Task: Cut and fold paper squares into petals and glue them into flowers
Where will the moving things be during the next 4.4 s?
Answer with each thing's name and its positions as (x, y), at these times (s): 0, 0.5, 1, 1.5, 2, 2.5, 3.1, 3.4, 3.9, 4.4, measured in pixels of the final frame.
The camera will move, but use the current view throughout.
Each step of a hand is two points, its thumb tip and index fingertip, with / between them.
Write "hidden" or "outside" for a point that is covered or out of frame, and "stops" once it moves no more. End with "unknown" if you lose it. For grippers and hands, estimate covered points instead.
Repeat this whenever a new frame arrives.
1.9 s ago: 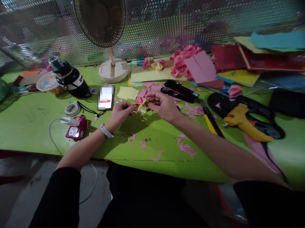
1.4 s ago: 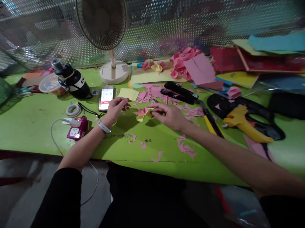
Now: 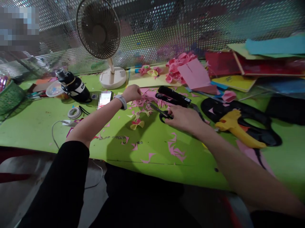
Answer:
black-handled scissors: (162, 113) (164, 115) (159, 114) (164, 120) (170, 117) (170, 111) (158, 110) (159, 112) (148, 108) (148, 108)
small pink paper strip: hidden hidden hidden hidden hidden (152, 100) (142, 106) (139, 110) (148, 116) (145, 117)
left hand: (143, 96)/(139, 93) (139, 102)/(138, 102) (137, 105)/(136, 105) (144, 104)/(144, 104) (161, 99)/(163, 101) (151, 100)/(151, 98) (140, 110)/(141, 105) (137, 112)/(140, 108) (143, 121)/(148, 117) (143, 115)/(148, 110)
right hand: (166, 119)/(168, 117) (170, 121)/(172, 120) (164, 121)/(166, 117) (173, 126)/(171, 123) (176, 124)/(175, 123) (173, 118)/(174, 116) (165, 113)/(169, 112) (167, 114)/(171, 113) (151, 117)/(152, 115) (148, 121)/(151, 124)

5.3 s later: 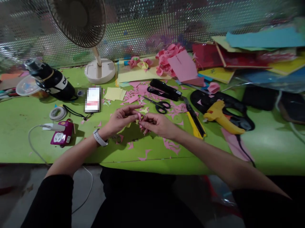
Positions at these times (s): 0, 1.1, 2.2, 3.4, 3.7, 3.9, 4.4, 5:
small pink paper strip: (140, 118) (138, 141) (129, 115) (112, 103) (112, 103) (112, 103) (112, 103) (121, 106)
left hand: (140, 117)/(143, 108) (142, 136)/(138, 130) (125, 120)/(126, 123) (111, 108)/(112, 109) (111, 109)/(112, 109) (111, 109)/(112, 109) (112, 109)/(112, 110) (120, 109)/(121, 110)
right hand: (139, 124)/(141, 126) (138, 133)/(147, 138) (128, 108)/(138, 116) (124, 92)/(126, 88) (126, 92)/(125, 87) (125, 92)/(127, 88) (126, 89)/(125, 88) (132, 111)/(131, 108)

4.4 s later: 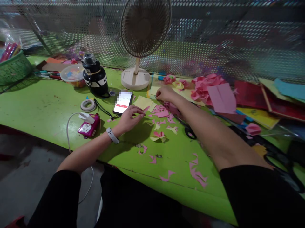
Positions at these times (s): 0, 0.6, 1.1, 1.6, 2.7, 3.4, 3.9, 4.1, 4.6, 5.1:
small pink paper strip: (146, 109) (157, 115) (179, 117) (176, 118) (180, 118) (175, 121) (176, 124) (176, 124) (176, 125) (176, 127)
left hand: (144, 115)/(144, 116) (156, 118)/(154, 118) (177, 121)/(175, 121) (174, 120)/(171, 124) (176, 124)/(175, 122) (175, 123)/(175, 121) (176, 125)/(174, 125) (177, 125)/(174, 124) (177, 126)/(173, 126) (178, 128)/(176, 127)
right hand: (157, 99)/(155, 98) (172, 124)/(168, 121) (179, 122)/(180, 116) (173, 126)/(171, 124) (183, 118)/(180, 119) (176, 125)/(173, 125) (175, 128)/(170, 127) (175, 127)/(171, 127) (174, 128)/(170, 129) (173, 131)/(167, 130)

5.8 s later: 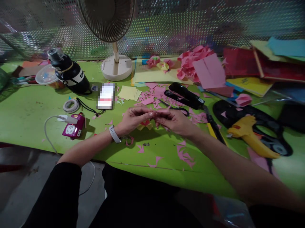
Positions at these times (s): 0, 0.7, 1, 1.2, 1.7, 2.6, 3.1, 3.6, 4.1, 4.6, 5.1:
small pink paper strip: (155, 115) (155, 114) (154, 113) (154, 113) (155, 113) (159, 109) (155, 114) (158, 109) (158, 111) (147, 106) (156, 110)
left hand: (155, 115)/(154, 114) (155, 115)/(153, 113) (154, 114)/(151, 114) (154, 114)/(152, 113) (154, 114)/(153, 112) (145, 102)/(146, 104) (151, 110)/(150, 116) (148, 105)/(151, 105) (156, 115)/(159, 114) (148, 106)/(150, 107) (154, 112)/(156, 111)
right hand: (152, 118)/(147, 118) (153, 117)/(148, 117) (152, 118)/(151, 117) (152, 117)/(149, 117) (152, 117)/(147, 117) (159, 110)/(158, 108) (155, 118)/(154, 119) (158, 112)/(160, 112) (159, 108)/(159, 109) (162, 108)/(160, 102) (157, 112)/(157, 114)

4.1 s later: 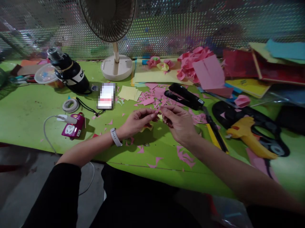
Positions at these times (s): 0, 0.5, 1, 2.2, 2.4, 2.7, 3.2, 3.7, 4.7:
small pink paper strip: (159, 111) (148, 106) (156, 111) (155, 113) (154, 112) (157, 114) stops
left hand: (157, 115)/(159, 114) (148, 106)/(150, 107) (154, 113)/(156, 111) (154, 114)/(153, 113) (154, 114)/(151, 114) (154, 115)/(152, 115) (155, 115)/(155, 113) stops
right hand: (160, 109)/(159, 110) (162, 109)/(160, 102) (158, 112)/(158, 114) (155, 118)/(150, 119) (153, 119)/(150, 119) (154, 119)/(150, 119) (155, 117)/(151, 118) stops

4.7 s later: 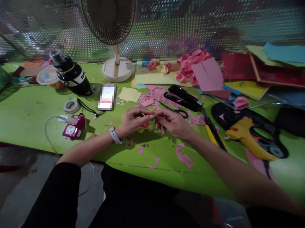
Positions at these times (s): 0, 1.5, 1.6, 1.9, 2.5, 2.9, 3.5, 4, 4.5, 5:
pink and yellow paper flower: (145, 127) (145, 127) (145, 127) (145, 127) (145, 127) (145, 127) (145, 127) (149, 128) (155, 119) (161, 117)
small pink paper strip: (156, 115) (145, 107) (146, 107) (144, 103) (148, 109) (148, 109) (146, 114) hidden hidden hidden
left hand: (155, 118)/(154, 116) (146, 109)/(145, 108) (145, 108)/(144, 106) (143, 105)/(143, 104) (148, 112)/(147, 109) (149, 113)/(148, 111) (146, 116)/(145, 115) (141, 132)/(142, 131) (146, 125)/(146, 125) (155, 119)/(155, 119)
right hand: (155, 118)/(151, 120) (144, 85)/(144, 84) (143, 86)/(145, 84) (151, 95)/(150, 95) (151, 112)/(149, 108) (150, 112)/(146, 110) (163, 119)/(160, 117) (195, 105)/(190, 102) (176, 114)/(173, 112) (171, 116)/(169, 107)

